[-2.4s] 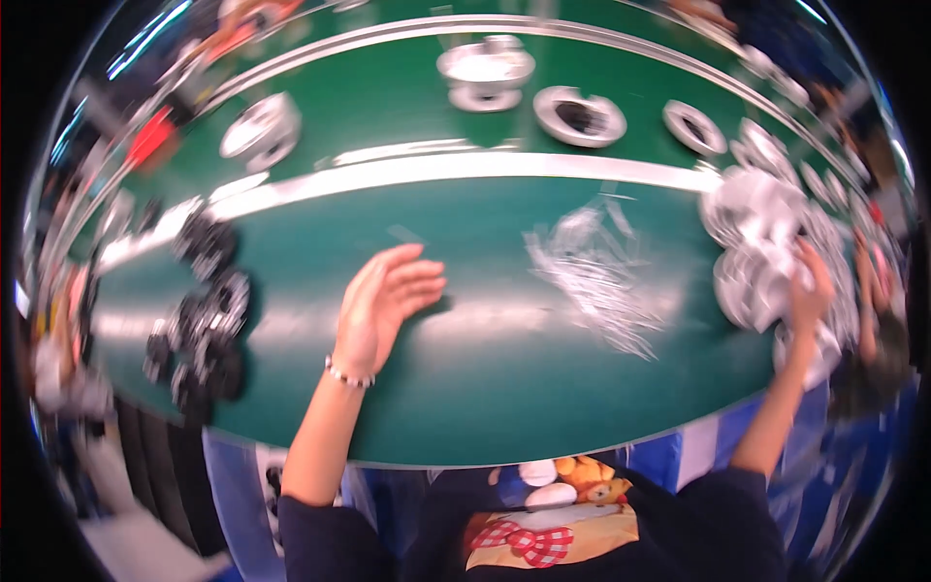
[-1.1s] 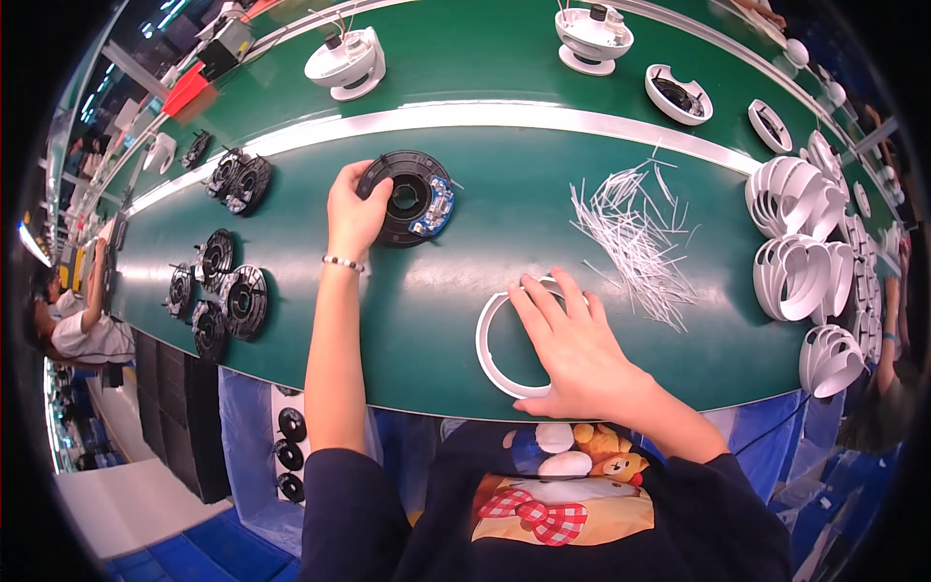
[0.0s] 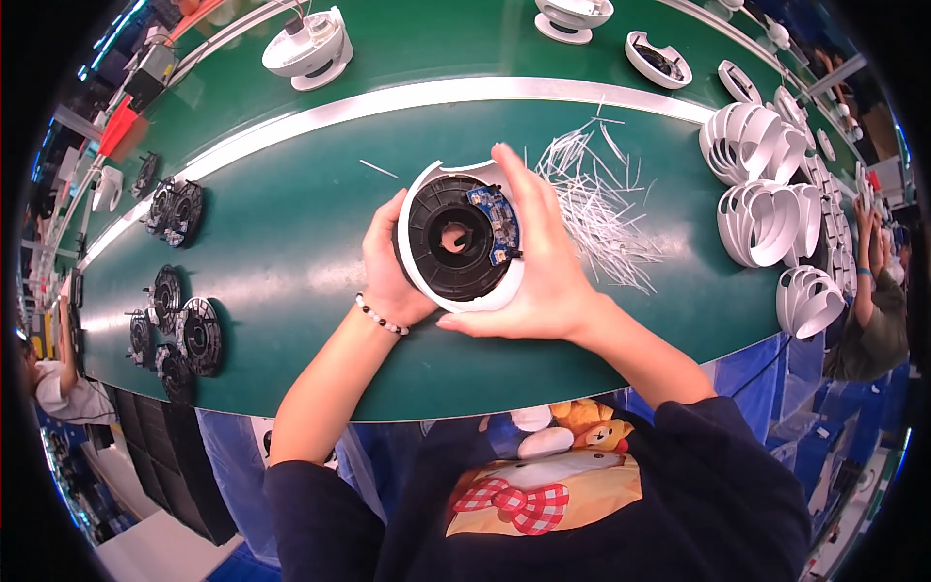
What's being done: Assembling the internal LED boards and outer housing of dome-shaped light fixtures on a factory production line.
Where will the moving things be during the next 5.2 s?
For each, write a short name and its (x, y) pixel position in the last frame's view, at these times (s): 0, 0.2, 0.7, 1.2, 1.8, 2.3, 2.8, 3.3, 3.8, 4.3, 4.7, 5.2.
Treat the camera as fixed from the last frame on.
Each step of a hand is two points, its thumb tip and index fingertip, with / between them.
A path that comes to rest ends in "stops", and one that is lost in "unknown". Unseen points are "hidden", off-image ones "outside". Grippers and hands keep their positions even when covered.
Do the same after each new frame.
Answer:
black disc with circuit board: (457, 236) (464, 234) (473, 227) (463, 225) (458, 223) (438, 217) (413, 228) (399, 216) (409, 213) (431, 206) (435, 200) (439, 199)
white housing ring: (463, 237) (470, 238) (481, 226) (467, 226) (461, 222) (445, 213) (418, 223) (402, 209) (416, 208) (436, 201) (437, 201) (446, 206)
left hand: (398, 194)/(457, 172) (408, 191)/(466, 175) (411, 178)/(478, 172) (383, 170)/(479, 160) (428, 187)/(471, 176) (389, 172)/(435, 172) (349, 183)/(423, 159) (350, 179)/(410, 168) (370, 188)/(421, 172) (388, 160)/(427, 170) (387, 164)/(413, 169) (380, 194)/(389, 168)
right hand: (457, 315)/(516, 145) (462, 309)/(502, 161) (479, 310)/(493, 147) (482, 295)/(462, 138) (464, 279)/(464, 150) (491, 252)/(476, 250) (467, 266)/(464, 262) (446, 255)/(420, 231) (445, 243)/(422, 213) (464, 275)/(441, 255) (431, 234)/(427, 115) (464, 122)/(477, 145)

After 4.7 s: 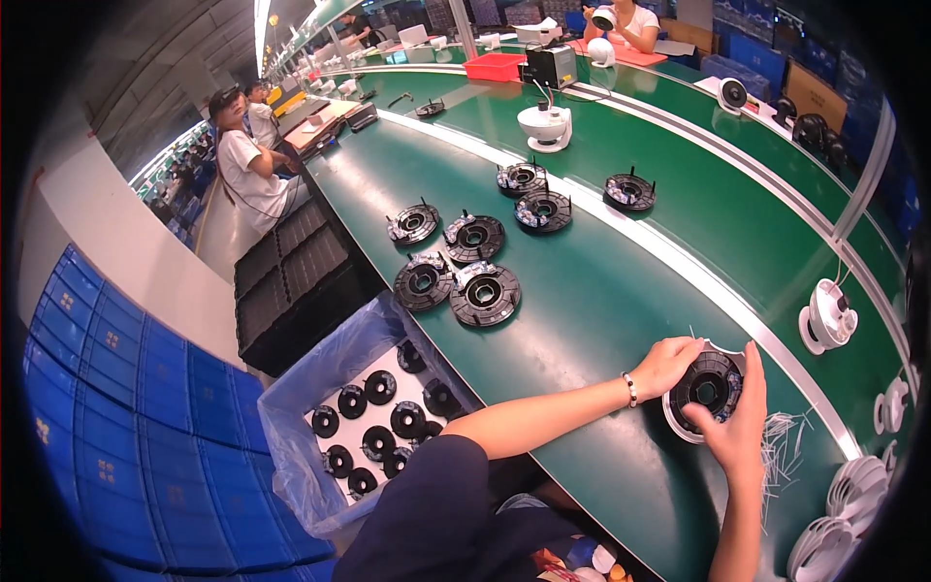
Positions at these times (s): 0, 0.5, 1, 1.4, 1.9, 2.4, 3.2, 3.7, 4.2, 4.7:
black disc with circuit board: (707, 390) (718, 395) (713, 397) (704, 406) (701, 409) (710, 412) (696, 402) (699, 395) (699, 385) (696, 402)
white housing ring: (707, 391) (718, 402) (713, 404) (704, 411) (703, 413) (711, 412) (696, 402) (699, 395) (704, 388) (699, 407)
left hand: (700, 342)/(703, 356) (706, 367)/(715, 355) (705, 365)/(712, 359) (700, 365)/(705, 371) (701, 363)/(703, 375) (705, 355)/(726, 378) (694, 339)/(729, 366) (689, 335)/(726, 358) (688, 339)/(710, 371) (687, 372)/(697, 401)
right hand: (694, 408)/(751, 345) (762, 366)/(750, 380) (754, 367)/(749, 386) (741, 367)/(732, 386) (738, 368)/(738, 373) (689, 462)/(742, 360) (674, 456)/(736, 350) (669, 463)/(740, 346) (713, 429)/(713, 407) (713, 442)/(709, 415)

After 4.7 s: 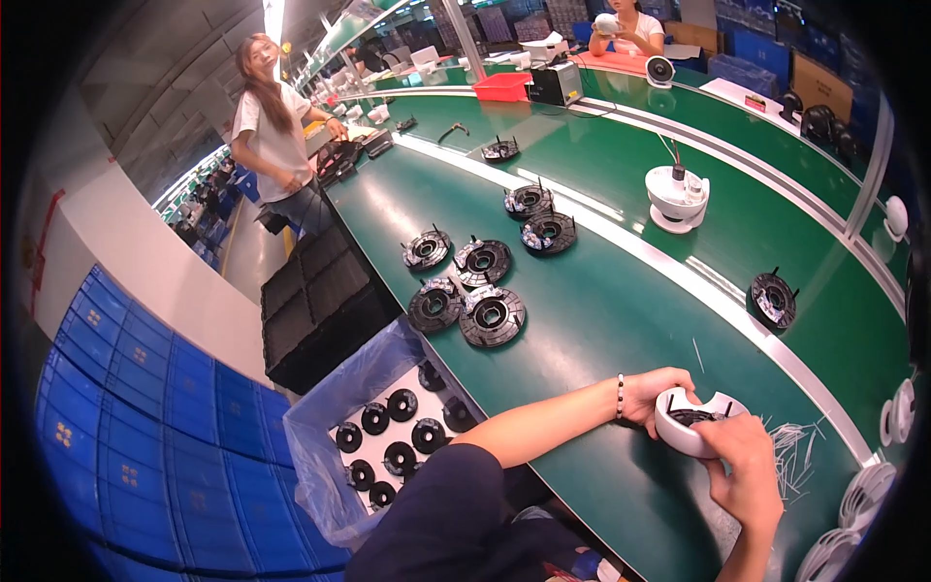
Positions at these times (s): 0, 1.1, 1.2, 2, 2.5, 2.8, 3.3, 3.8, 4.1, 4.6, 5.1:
black disc with circuit board: (697, 418) (679, 434) (680, 425) (703, 424) (714, 430) (718, 419) (703, 395) (702, 339) (745, 383) (738, 257) (749, 256)
white housing ring: (700, 422) (683, 436) (683, 429) (710, 410) (722, 417) (723, 407) (705, 396) (709, 342) (743, 387) (738, 254) (751, 254)
black disc with circuit board: (772, 300) (772, 300) (772, 300) (772, 300) (772, 300) (772, 300) (772, 300) (772, 300) (772, 300) (772, 300) (873, 443)
left hand: (691, 387)/(702, 416) (678, 408)/(698, 423) (675, 405)/(700, 418) (672, 373)/(684, 409) (684, 386)/(697, 401) (683, 377)/(698, 390) (683, 374)/(708, 375) (672, 345)/(692, 331) (674, 348)/(687, 318) (726, 244)/(711, 241) (630, 247)/(595, 226)
right hand: (710, 458)/(703, 431) (704, 473)/(703, 453) (712, 458)/(707, 430) (714, 433)/(727, 393) (701, 435)/(711, 398) (702, 425)/(712, 389) (685, 428)/(692, 407) (440, 479)/(337, 449) (767, 351)/(787, 332) (857, 410)/(871, 390) (872, 393)/(878, 379)

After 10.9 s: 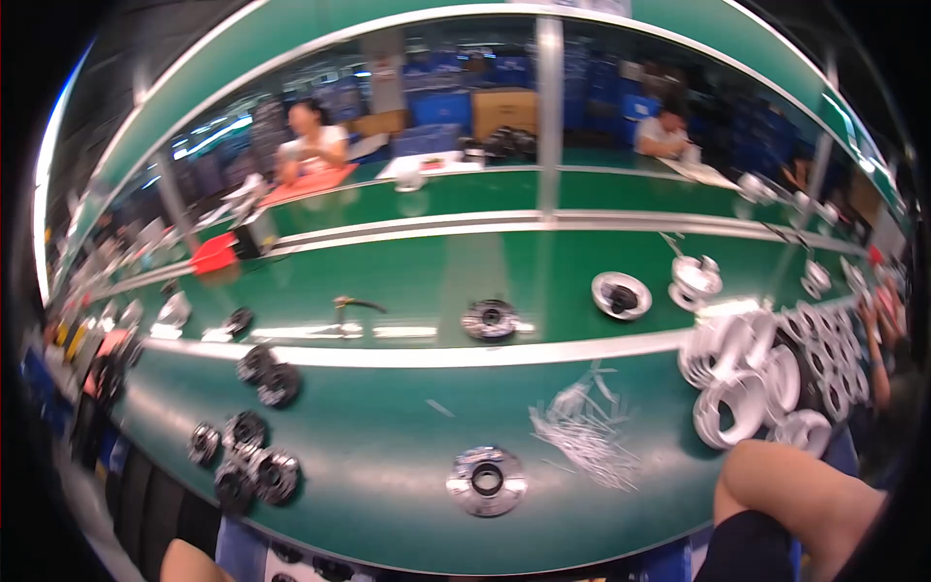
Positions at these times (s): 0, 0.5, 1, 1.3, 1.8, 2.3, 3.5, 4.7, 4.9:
black disc with circuit board: (490, 319) (490, 319) (509, 322) (455, 336) (387, 386) (390, 388) (397, 412) (384, 426) (390, 430)
white housing ring: (730, 410) (730, 410) (730, 409) (732, 405) (496, 381) (480, 387) (402, 401) (396, 427) (402, 430)
left hand: (240, 375)/(211, 330) (469, 300)/(450, 276) (483, 321)/(485, 312) (436, 354)/(430, 337) (381, 411)/(359, 393) (393, 416)/(368, 389) (368, 400)/(421, 389) (367, 407)/(399, 392) (373, 410)/(405, 397)

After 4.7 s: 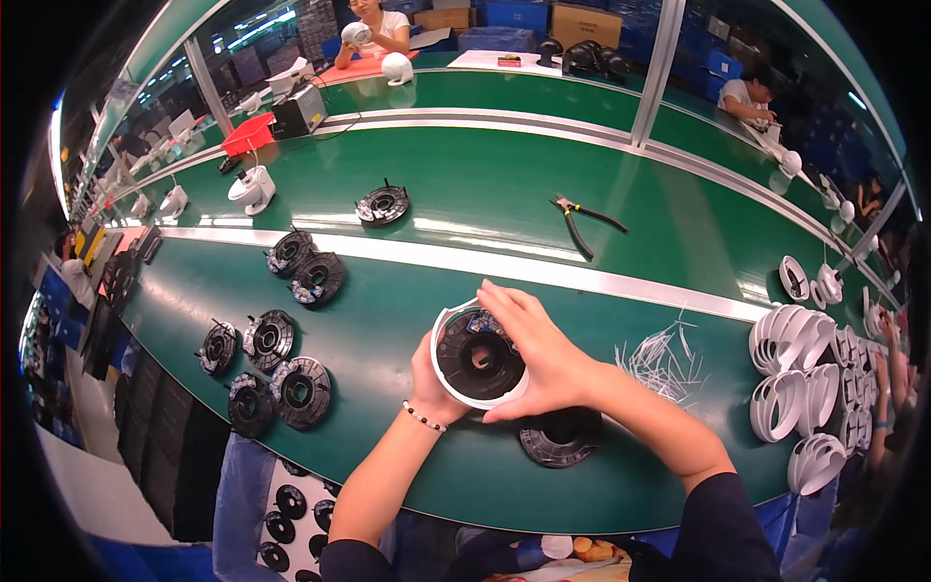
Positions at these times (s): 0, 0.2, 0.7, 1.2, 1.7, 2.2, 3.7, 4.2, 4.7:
black disc with circuit board: (480, 356) (485, 360) (472, 363) (480, 360) (477, 353) (480, 364) (645, 231) (658, 218) (658, 218)
white housing ring: (482, 354) (487, 356) (479, 362) (487, 357) (485, 349) (482, 364) (649, 232) (660, 216) (660, 216)
black and yellow cutting pliers: (576, 217) (576, 217) (576, 217) (576, 217) (576, 217) (576, 217) (576, 217) (745, 194) (837, 117)
black disc with circuit board: (383, 204) (383, 204) (383, 204) (383, 204) (383, 204) (383, 204) (383, 204) (572, 199) (452, 275)
left hand: (440, 321)/(482, 306) (445, 324)/(487, 312) (446, 324)/(488, 316) (449, 328)/(491, 320) (450, 325)/(493, 319) (441, 327)/(487, 325) (597, 212)/(609, 223) (535, 216)/(516, 193) (432, 275)/(416, 255)
right hand: (493, 411)/(482, 290) (499, 411)/(485, 300) (507, 420)/(485, 310) (517, 419)/(490, 307) (526, 422)/(492, 292) (509, 428)/(477, 322) (669, 277)/(696, 232) (710, 249)/(713, 251) (763, 246)/(749, 250)

